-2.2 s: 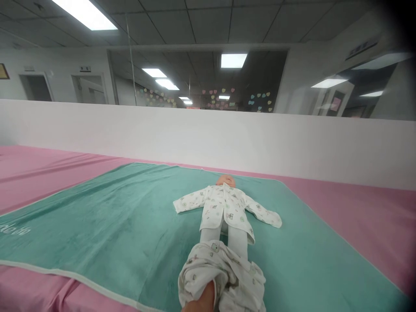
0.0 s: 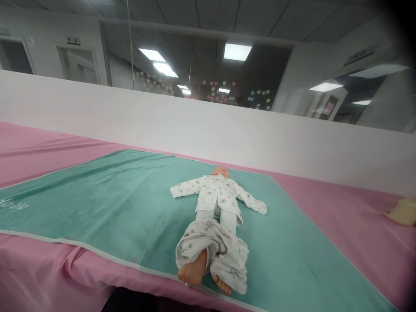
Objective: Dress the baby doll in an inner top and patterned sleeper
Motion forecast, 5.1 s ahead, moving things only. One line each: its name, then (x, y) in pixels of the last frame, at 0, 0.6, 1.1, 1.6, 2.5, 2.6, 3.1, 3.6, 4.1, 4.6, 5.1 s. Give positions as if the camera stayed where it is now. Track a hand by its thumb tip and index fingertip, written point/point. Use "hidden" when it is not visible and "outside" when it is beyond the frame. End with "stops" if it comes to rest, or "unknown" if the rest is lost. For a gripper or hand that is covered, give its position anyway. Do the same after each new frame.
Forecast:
white patterned baby pants: (213, 250) (213, 250) (213, 249) (216, 253) (219, 250) (218, 248) (216, 226) (214, 225) (215, 215) (214, 220) (215, 219)
white patterned baby top: (218, 194) (218, 194) (220, 191) (231, 179) stops
baby doll: (217, 209) (217, 209) (217, 209) (217, 209) (217, 209) (217, 209) (217, 209) (218, 199) (217, 194) stops

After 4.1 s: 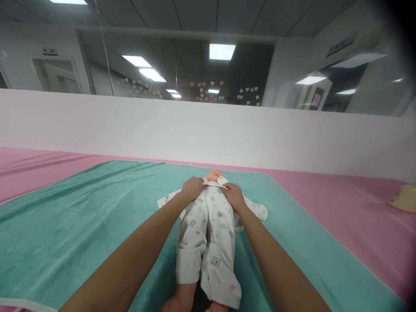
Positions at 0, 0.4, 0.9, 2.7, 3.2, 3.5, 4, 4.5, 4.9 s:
white patterned baby pants: (209, 230) (208, 236) (209, 235) (219, 231) (218, 229) (216, 229) (214, 230) stops
left hand: (208, 184)/(203, 189) (200, 197)/(194, 205) unknown
right hand: (221, 187)/(220, 190) (227, 201)/(229, 207) (228, 205)/(228, 214) unknown

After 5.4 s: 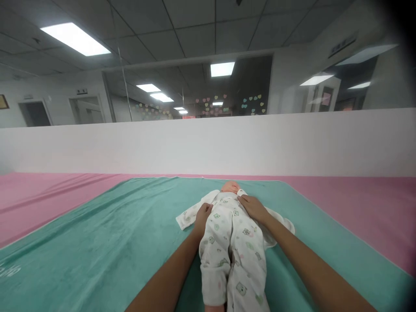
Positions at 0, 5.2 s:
right hand: (240, 196)/(245, 207) (252, 218)/(245, 215)

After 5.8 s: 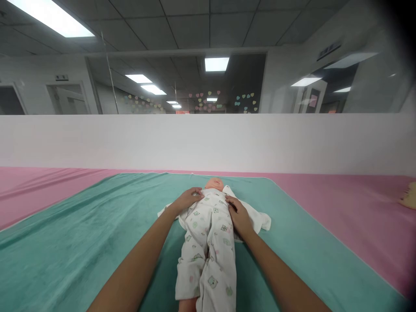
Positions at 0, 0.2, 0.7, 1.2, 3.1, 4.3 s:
white patterned baby pants: (209, 236) (207, 236) (212, 237) (212, 238) (208, 257) (211, 254)
white patterned baby top: (227, 192) (227, 192) (227, 192) (227, 192) (227, 192) (229, 204)
left hand: (203, 196)/(203, 198) (203, 194)/(205, 196) (202, 194)/(200, 197) (198, 195)/(201, 193) outside outside
right hand: (230, 206)/(225, 201) (230, 204)/(225, 200) (228, 203)/(228, 205) (231, 201)/(232, 202) (217, 231)/(221, 249) (241, 218)/(240, 219)

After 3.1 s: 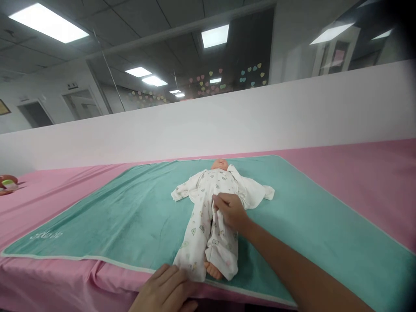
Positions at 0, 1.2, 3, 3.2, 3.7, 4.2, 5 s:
white patterned baby pants: (211, 217) (212, 214) (219, 208) (221, 208) (220, 213) (227, 218) (224, 221)
baby doll: (216, 192) (216, 192) (222, 187) (223, 186) (220, 189) stops
left hand: (198, 294)/(203, 283) (200, 276)/(212, 276) (218, 208)/(219, 197) (217, 208)/(219, 199) (211, 215)/(210, 217) (208, 219)/(214, 222) (192, 193)/(190, 195)
right hand: (216, 197)/(221, 211) (243, 190)/(243, 191) unknown

